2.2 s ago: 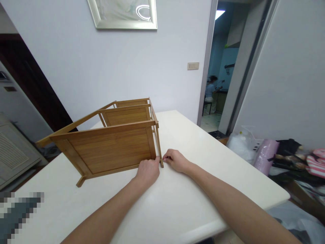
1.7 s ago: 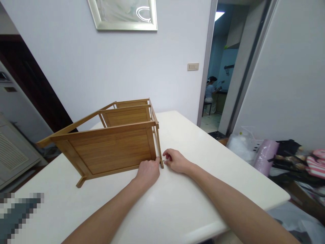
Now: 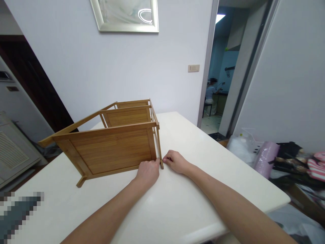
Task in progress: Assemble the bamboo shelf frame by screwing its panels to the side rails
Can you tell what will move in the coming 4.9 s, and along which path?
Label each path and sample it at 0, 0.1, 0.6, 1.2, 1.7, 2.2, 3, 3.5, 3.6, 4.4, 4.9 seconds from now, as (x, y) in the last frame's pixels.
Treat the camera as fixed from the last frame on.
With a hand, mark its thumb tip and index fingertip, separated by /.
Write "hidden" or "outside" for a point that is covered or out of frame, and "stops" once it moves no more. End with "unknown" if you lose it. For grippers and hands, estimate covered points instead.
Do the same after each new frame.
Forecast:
right hand: (164, 159)/(163, 162) (165, 160)/(163, 159) (165, 160)/(164, 162) (166, 162)/(164, 162) (166, 162)/(164, 160) (165, 160)/(164, 163) (165, 161)/(163, 162) (166, 161)/(162, 154) stops

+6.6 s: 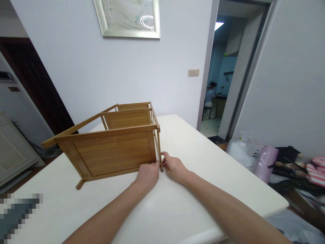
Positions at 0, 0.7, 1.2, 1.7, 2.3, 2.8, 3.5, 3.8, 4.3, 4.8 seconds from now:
left hand: (155, 166)/(157, 167) (153, 168)/(157, 167) (154, 168)/(157, 167) (155, 168)/(158, 166) (156, 168)/(158, 166) (156, 168)/(158, 166) (156, 166)/(157, 167) (157, 166)/(157, 165) (158, 166)/(158, 167) (141, 182)/(141, 183)

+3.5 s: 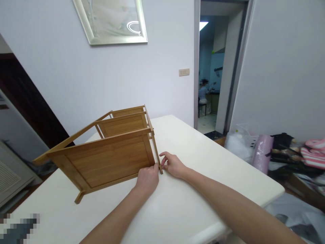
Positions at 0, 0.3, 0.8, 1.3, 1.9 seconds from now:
left hand: (156, 168)/(157, 169) (156, 168)/(157, 168) (157, 168)/(157, 170) (141, 186)/(141, 188) (129, 190)/(125, 195)
right hand: (165, 167)/(159, 157) (165, 167)/(159, 159) (165, 167)/(159, 159) (166, 161)/(162, 157) (146, 200)/(143, 200)

